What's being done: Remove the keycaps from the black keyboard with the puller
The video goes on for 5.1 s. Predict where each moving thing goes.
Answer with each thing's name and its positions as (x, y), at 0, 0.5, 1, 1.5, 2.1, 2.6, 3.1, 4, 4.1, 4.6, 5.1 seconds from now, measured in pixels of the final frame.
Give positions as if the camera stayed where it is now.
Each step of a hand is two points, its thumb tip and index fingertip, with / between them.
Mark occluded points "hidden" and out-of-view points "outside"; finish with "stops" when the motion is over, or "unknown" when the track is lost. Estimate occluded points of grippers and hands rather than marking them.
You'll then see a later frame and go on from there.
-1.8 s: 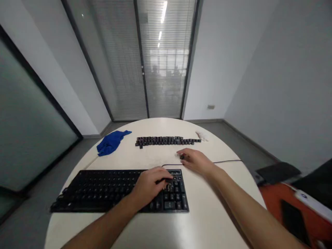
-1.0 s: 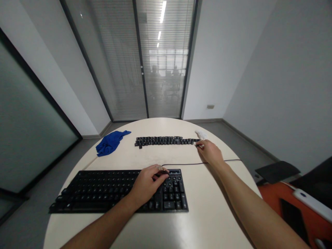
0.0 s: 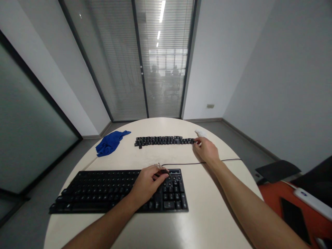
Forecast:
black wire keycap puller: (163, 172) (167, 172) (172, 178) (164, 171) stops
small black keycap: hidden hidden hidden (175, 180) (172, 176) (170, 167) (170, 167) (199, 143) stops
left hand: (167, 175)/(168, 174) (170, 175)/(170, 176) (175, 181)/(175, 182) (171, 173)/(169, 175) (169, 172)/(170, 173) (169, 172)/(170, 174) (167, 171)/(169, 171) (168, 173)/(168, 173) stops
right hand: (196, 144)/(195, 141) (179, 174)/(176, 171) (179, 174)/(175, 172) (178, 183)/(174, 179) (173, 179)/(172, 176) (173, 173)/(169, 169) (171, 169)/(168, 167) (200, 143)/(201, 142) stops

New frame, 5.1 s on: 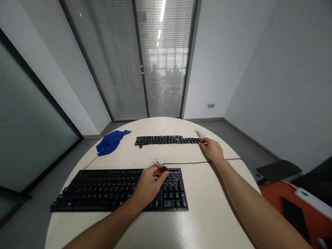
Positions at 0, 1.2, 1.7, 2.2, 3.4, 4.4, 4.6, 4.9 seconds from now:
black wire keycap puller: (163, 169) (166, 168) (169, 170) (176, 165) (181, 168) (180, 176) stops
small black keycap: (199, 142) (207, 148) stops
left hand: (169, 172)/(168, 173) (170, 172)/(169, 173) (175, 175)/(175, 175) (180, 168)/(179, 172) (184, 174)/(185, 171) (183, 181)/(179, 182) stops
right hand: (201, 143)/(200, 140) (176, 174)/(174, 170) (181, 174)/(175, 170) (182, 175)/(177, 174) (182, 176)/(180, 179) (186, 180)/(179, 177) (189, 193)/(181, 183) (188, 194)/(180, 184)

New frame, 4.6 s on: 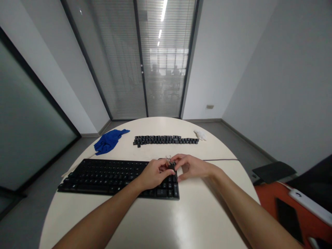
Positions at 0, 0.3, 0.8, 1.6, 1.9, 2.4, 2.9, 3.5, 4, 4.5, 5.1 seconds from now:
black wire keycap puller: (171, 166) (171, 166) (164, 156) (162, 154) stops
long black keycap: (175, 176) (175, 174) (171, 166) (169, 163) (170, 164) (171, 163) (171, 160) (200, 142) (204, 145) stops
left hand: (174, 172)/(171, 172) (174, 171)/(170, 171) (169, 159)/(164, 161) (168, 157)/(164, 158) (168, 157)/(164, 158) (167, 155)/(162, 157) stops
right hand: (179, 182)/(173, 174) (178, 183)/(172, 174) (175, 175)/(168, 166) (172, 165)/(170, 163) (173, 165)/(170, 162) (171, 168)/(167, 155) (172, 164)/(170, 159) (198, 144)/(200, 141) (204, 147)/(204, 145) stops

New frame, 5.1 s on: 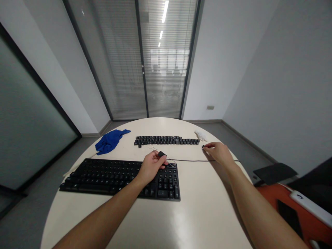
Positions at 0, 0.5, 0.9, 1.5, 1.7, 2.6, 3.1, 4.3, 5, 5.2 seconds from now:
black wire keycap puller: (162, 155) (162, 155) (162, 155) (162, 154) (162, 154) (166, 162) (169, 166) (167, 167) (159, 156) (159, 156)
small black keycap: hidden hidden hidden hidden hidden hidden hidden (170, 176) (168, 168) (169, 167)
left hand: (168, 156)/(163, 158) (169, 156)/(163, 158) (169, 156)/(163, 158) (169, 156)/(163, 158) (169, 156)/(163, 158) (170, 165)/(170, 167) (171, 170)/(168, 173) (170, 173)/(166, 171) (167, 158)/(161, 159) (166, 157)/(161, 159)
right hand: (205, 148)/(205, 148) (205, 145)/(206, 146) (203, 143)/(205, 145) (202, 143)/(204, 145) (202, 142)/(204, 145) (181, 153)/(179, 154) (175, 165)/(173, 165) (175, 170)/(170, 170) (175, 169)/(169, 167) (171, 170)/(168, 165)

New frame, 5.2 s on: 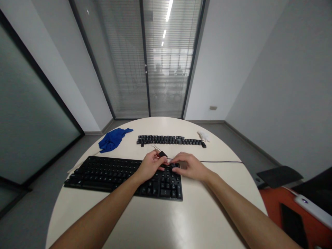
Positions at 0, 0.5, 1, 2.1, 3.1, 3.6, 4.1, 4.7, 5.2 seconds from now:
black wire keycap puller: (162, 155) (166, 160) (165, 160) (168, 175) (170, 181) (168, 175) (164, 169) (162, 168) (165, 159)
small black keycap: (172, 167) (173, 165) (172, 165) (174, 165) (175, 167) (188, 152) (202, 146) stops
left hand: (169, 157)/(164, 158) (171, 163)/(166, 164) (170, 163)/(169, 162) (169, 172)/(176, 174) (171, 177)/(175, 178) (169, 173)/(174, 174) (171, 171)/(172, 171) (171, 171)/(172, 169) (169, 164)/(167, 164)
right hand: (174, 170)/(171, 165) (175, 168)/(172, 165) (173, 168)/(171, 167) (175, 165)/(173, 164) (177, 169)/(178, 168) (189, 153)/(188, 150) (202, 146)/(200, 144) stops

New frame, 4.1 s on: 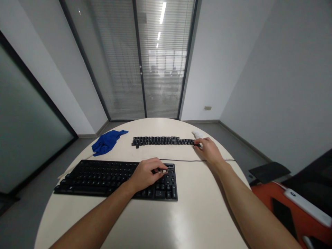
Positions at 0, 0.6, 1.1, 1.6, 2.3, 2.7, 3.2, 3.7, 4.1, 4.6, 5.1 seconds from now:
black wire keycap puller: (158, 170) (157, 169) (160, 160) (161, 168) (161, 167) (157, 161) (156, 159) (158, 162) (155, 169) (158, 173) (157, 173)
small black keycap: hidden hidden hidden hidden (163, 174) (163, 168) (164, 166) (164, 166) (165, 165) (173, 157) (191, 148)
left hand: (166, 172)/(167, 171) (166, 171)/(167, 170) (163, 164)/(162, 165) (163, 174)/(160, 173) (164, 172)/(159, 172) (163, 164)/(158, 164) (162, 161)/(158, 160) (162, 164)/(160, 165) (163, 171)/(166, 170) (160, 172)/(168, 173) (159, 172)/(167, 173)
right hand: (197, 146)/(195, 143) (197, 146)/(194, 142) (195, 146)/(193, 142) (170, 167)/(166, 164) (169, 168)/(165, 167) (169, 168)/(164, 167) (166, 169)/(164, 166) (165, 168)/(164, 165) (168, 166)/(165, 164) (175, 158)/(174, 152) (193, 149)/(191, 148)

